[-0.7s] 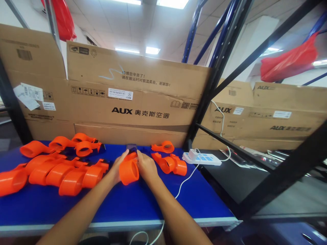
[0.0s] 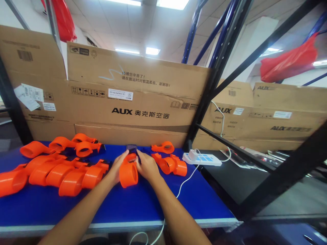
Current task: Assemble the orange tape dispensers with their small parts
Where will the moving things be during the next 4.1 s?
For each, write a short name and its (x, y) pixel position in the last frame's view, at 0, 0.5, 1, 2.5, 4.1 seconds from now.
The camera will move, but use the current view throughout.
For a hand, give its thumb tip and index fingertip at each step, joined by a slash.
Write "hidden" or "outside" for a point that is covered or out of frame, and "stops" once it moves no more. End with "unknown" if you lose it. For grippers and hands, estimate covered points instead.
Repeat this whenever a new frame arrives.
orange tape dispenser: (129, 171) (130, 177) (125, 177) (130, 175) (126, 173)
right hand: (137, 157)/(136, 149) (137, 159)/(134, 153) (141, 154)/(136, 156) (140, 153)/(138, 149) (135, 156)/(133, 156)

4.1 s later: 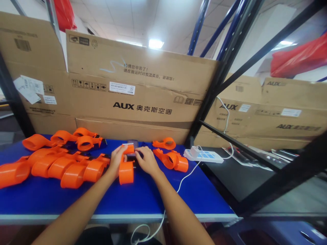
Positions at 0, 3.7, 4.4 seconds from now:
orange tape dispenser: (127, 167) hidden (127, 152)
right hand: (136, 152)/(134, 151) (157, 170)/(158, 164) (127, 157)/(128, 147)

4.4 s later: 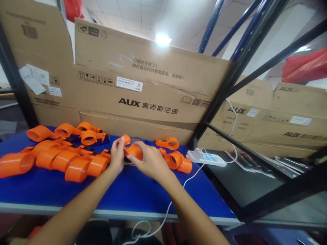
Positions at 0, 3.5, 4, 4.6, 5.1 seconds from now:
orange tape dispenser: (132, 150) (123, 143) stops
orange tape dispenser: (91, 138) (106, 127) (143, 139) (136, 154) (135, 157)
left hand: (124, 137)/(124, 139) (137, 148)/(139, 154) (131, 140)/(140, 145) (133, 143)/(139, 143) (133, 143)/(136, 145)
right hand: (132, 155)/(133, 145) (114, 126)/(109, 118) (144, 135)/(139, 127) (149, 142)/(147, 139) (142, 147)/(142, 151)

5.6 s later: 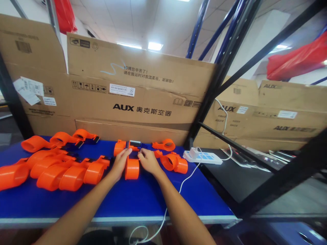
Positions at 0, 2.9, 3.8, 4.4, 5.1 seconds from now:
orange tape dispenser: (132, 165) hidden (131, 173) (131, 173) (131, 170)
right hand: (139, 153)/(142, 158) (153, 152)/(152, 149) (137, 156)/(137, 149) (137, 156)/(137, 146) (140, 158)/(137, 146)

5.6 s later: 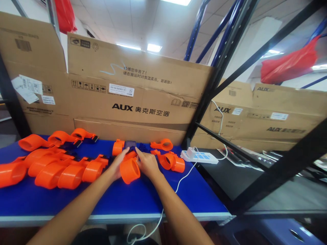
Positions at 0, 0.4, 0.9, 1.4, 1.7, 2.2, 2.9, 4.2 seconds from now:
right hand: (138, 157)/(135, 147) (140, 156)/(136, 149) (135, 156)/(134, 147) (136, 156)/(134, 149) (137, 155)/(135, 149) (148, 145)/(147, 149) (139, 151)/(138, 147) (132, 159)/(132, 156)

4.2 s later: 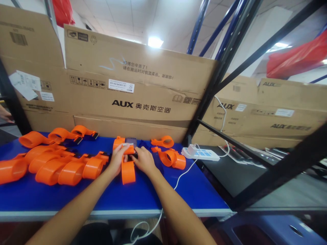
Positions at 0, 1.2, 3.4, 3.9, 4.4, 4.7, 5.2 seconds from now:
orange tape dispenser: (128, 168) (128, 170) (113, 139) (105, 144) (105, 140) stops
orange tape dispenser: (95, 167) (95, 167) (95, 167) (95, 167) (95, 167) (89, 171) (96, 164)
left hand: (129, 145)/(130, 146) (133, 147)/(130, 146) (133, 151)/(133, 153) unknown
right hand: (132, 156)/(133, 153) (138, 147)/(138, 148) (112, 131)/(112, 131) (100, 137)/(104, 137) (80, 159)/(97, 149) (83, 162)/(96, 158) (95, 151)/(105, 148)

